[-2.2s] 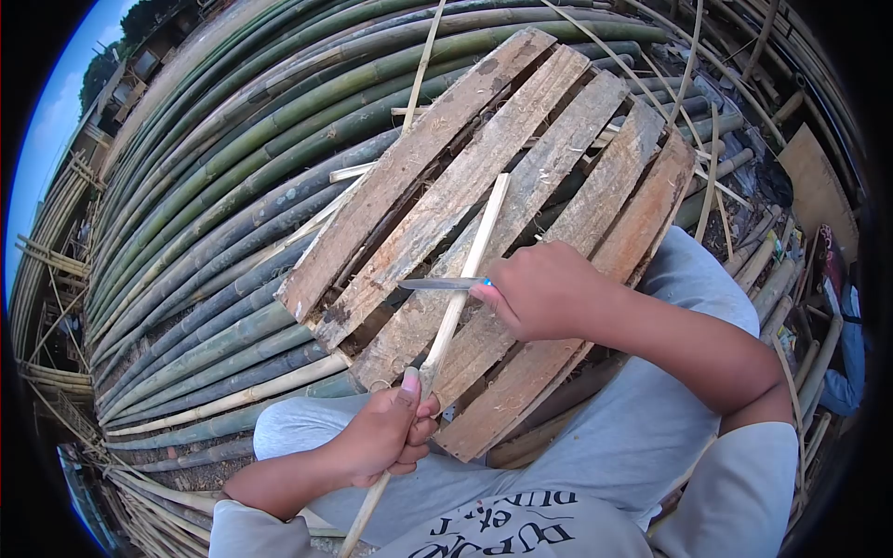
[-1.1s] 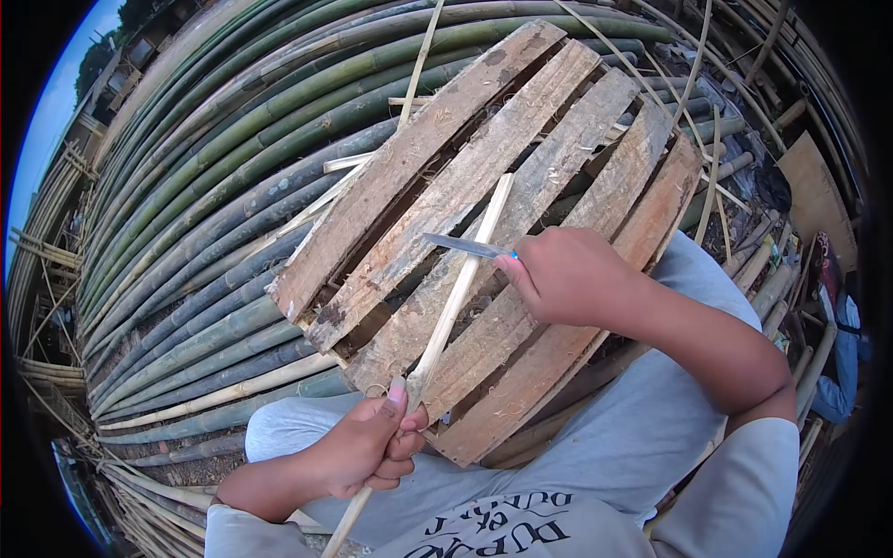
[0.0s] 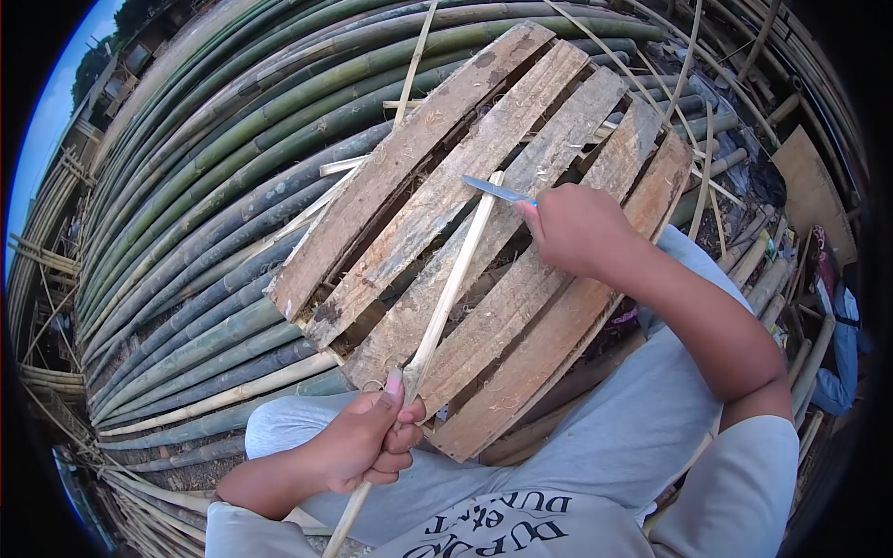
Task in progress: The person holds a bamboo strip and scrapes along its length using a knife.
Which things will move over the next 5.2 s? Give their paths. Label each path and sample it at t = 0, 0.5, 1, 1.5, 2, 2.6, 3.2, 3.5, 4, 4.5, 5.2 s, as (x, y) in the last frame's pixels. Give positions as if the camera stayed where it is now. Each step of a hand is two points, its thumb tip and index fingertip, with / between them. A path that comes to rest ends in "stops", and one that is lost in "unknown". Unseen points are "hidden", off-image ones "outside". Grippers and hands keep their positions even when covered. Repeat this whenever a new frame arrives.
pale split bamboo strip: (417, 368) (414, 367) (413, 366) (420, 323) (478, 280) (513, 265) (511, 243) (487, 232) (463, 254) (460, 269) (471, 291)
blue-handled knife: (520, 199) (552, 167) (544, 164) (542, 139) (533, 127) (552, 94) (556, 93) (532, 109) (473, 237) (469, 217) (474, 240)
left hand: (396, 374)/(402, 423) (394, 375)/(401, 425) (394, 369)/(396, 419) (394, 328)/(418, 391) (458, 279)/(484, 340) (497, 268)/(515, 319) (490, 275)/(518, 310) (477, 263)/(497, 292) (459, 267)/(474, 305) (458, 288)/(469, 324) (462, 337)/(474, 357)
right hand: (524, 210)/(556, 236) (548, 181)/(576, 206) (562, 166)/(586, 183) (526, 154)/(534, 193) (512, 132)/(506, 182) (529, 102)/(526, 143) (536, 100)/(535, 140) (538, 114)/(546, 149) (486, 247)/(514, 236) (481, 225)/(513, 233) (485, 250)/(517, 255)

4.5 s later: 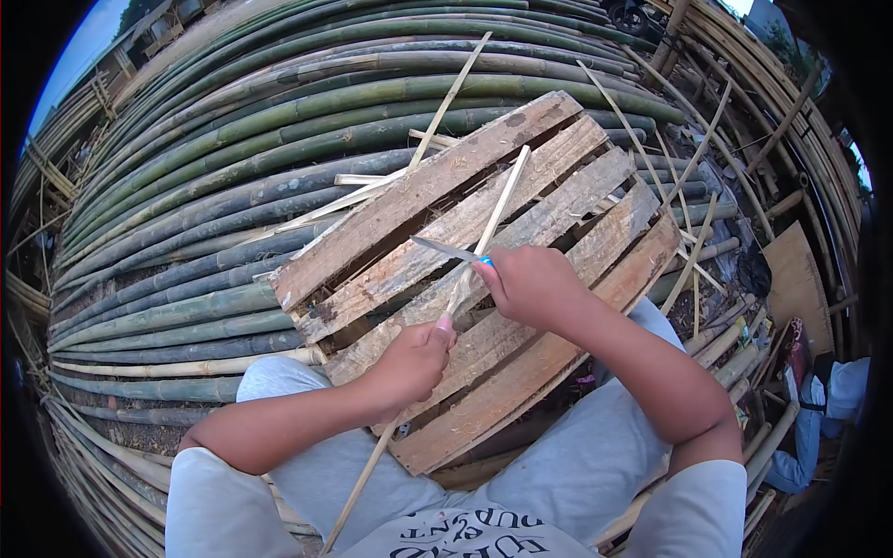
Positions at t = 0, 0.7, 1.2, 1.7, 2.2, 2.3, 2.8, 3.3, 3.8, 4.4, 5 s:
pale split bamboo strip: (456, 300) (462, 321) (490, 299) (520, 299) (488, 351) (478, 347) (466, 349) (460, 352) (457, 374) (455, 373) (449, 380)
blue-handled knife: (473, 258) (474, 278) (503, 264) (534, 261) (522, 271) (505, 295) (481, 324) (475, 328) (494, 303) stops
left hand: (451, 316)/(453, 349) (446, 357)/(452, 378) (474, 314)/(478, 350) (501, 315)/(504, 350) (470, 369)/(472, 403) (462, 369)/(466, 404) (445, 369)/(454, 402) (444, 369)/(449, 403) (443, 382)/(445, 420) (440, 386)/(443, 421) (433, 391)/(438, 426)
right hand: (482, 267)/(507, 280) (482, 289)/(506, 299) (508, 276)/(529, 285) (546, 280)/(558, 279) (536, 284)/(552, 285) (518, 300)/(540, 308) (490, 330)/(515, 329) (481, 334)/(509, 339) (504, 304)/(531, 309) (497, 303)/(530, 311) (502, 313)/(530, 317)

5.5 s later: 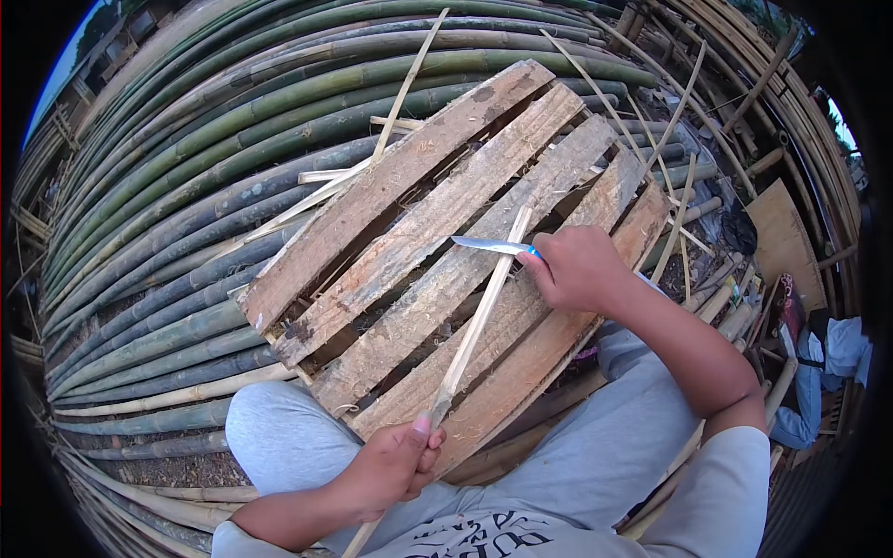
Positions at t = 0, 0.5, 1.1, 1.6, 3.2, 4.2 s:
pale split bamboo strip: (444, 398) (442, 401) (440, 406) (425, 388) (392, 370) (396, 369)
blue-handled knife: (516, 248) (506, 278) (526, 251) (485, 308) (545, 197) (560, 209)
right hand: (522, 262)/(553, 268) (512, 285)/(545, 290) (536, 263)/(559, 268) (496, 323)/(522, 318) (563, 212)/(568, 199) (567, 212)/(560, 205)

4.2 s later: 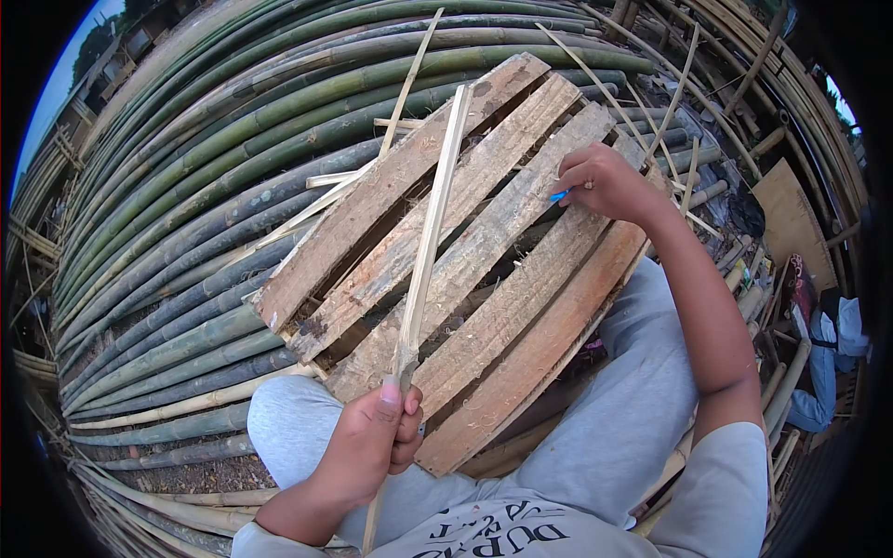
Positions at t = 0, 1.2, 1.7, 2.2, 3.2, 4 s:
blue-handled knife: (561, 195) (535, 208) (566, 186) (485, 218) (498, 248) (521, 229)
right hand: (569, 198)/(561, 191) (546, 215)/(536, 208) (576, 190)/(567, 183) (504, 219)/(487, 213) (517, 245)/(495, 244) (536, 231)/(523, 227)

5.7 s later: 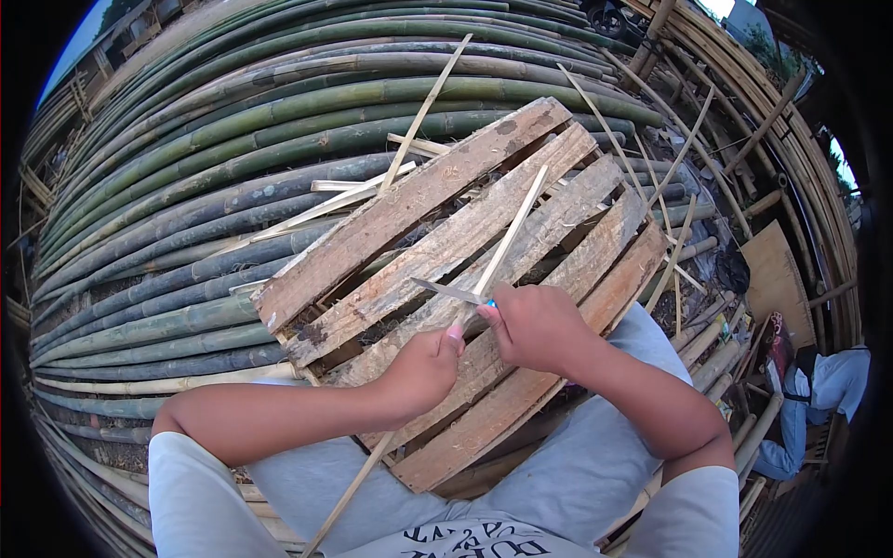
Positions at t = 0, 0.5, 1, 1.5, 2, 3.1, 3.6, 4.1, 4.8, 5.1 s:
pale split bamboo strip: (463, 315) (461, 306) (444, 303) (442, 307) (447, 315) (454, 346) (451, 353) (447, 358) stops
blue-handled knife: (477, 300) (485, 283) (461, 289) (493, 253) (512, 228) (495, 260) (513, 239) (482, 305) (506, 273) (498, 285)
left hand: (460, 328)/(461, 362) (458, 315)/(459, 350) (441, 318)/(444, 350) (437, 322)/(436, 356) (439, 335)/(439, 368) (445, 359)/(446, 396) (440, 369)/(441, 406) (435, 374)/(434, 411) (440, 373)/(437, 410) (436, 380)/(433, 417)
right hand: (485, 316)/(508, 313) (492, 286)/(515, 282) (471, 298)/(496, 294) (501, 265)/(517, 269) (511, 249)/(528, 260) (498, 273)/(521, 283) (524, 251)/(544, 266) (496, 298)/(522, 306) (508, 294)/(530, 302) (508, 290)/(531, 302)

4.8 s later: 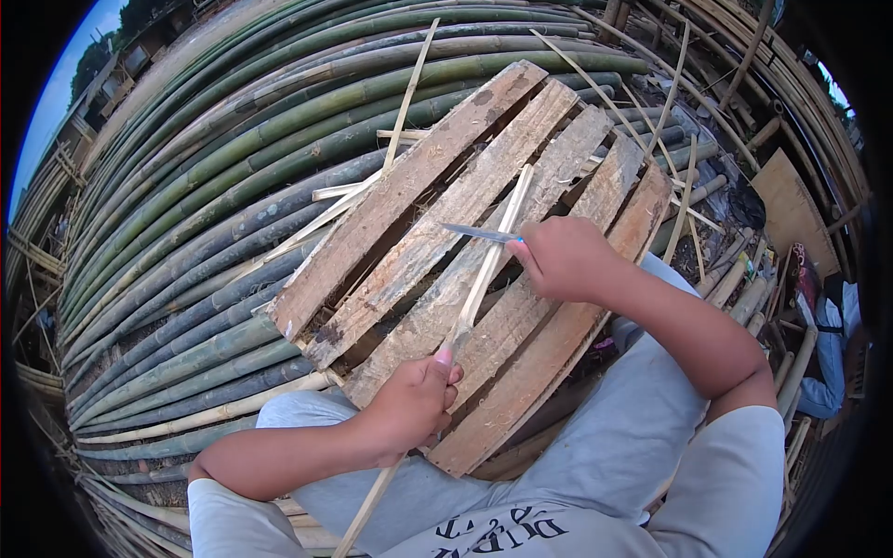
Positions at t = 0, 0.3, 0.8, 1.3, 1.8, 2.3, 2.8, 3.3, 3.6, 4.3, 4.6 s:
blue-handled knife: (505, 239) (498, 252) (491, 250) (510, 231) (485, 292) (534, 205) (490, 281) (529, 225) stops
left hand: (451, 349)/(454, 388) (449, 357)/(452, 396) (444, 346)/(449, 385) (446, 356)/(451, 396) (449, 352)/(454, 391) (452, 358)/(458, 399) (455, 360)/(460, 398) (448, 362)/(456, 402) stops
right hand: (510, 260)/(536, 264) (508, 255)/(536, 264) (502, 259)/(529, 268) (518, 237)/(543, 251) (504, 291)/(526, 292) (536, 223)/(558, 233) (506, 280)/(533, 286) (532, 239)/(557, 251) (531, 242)/(556, 255) (535, 232)/(564, 250) (525, 242)/(555, 259)

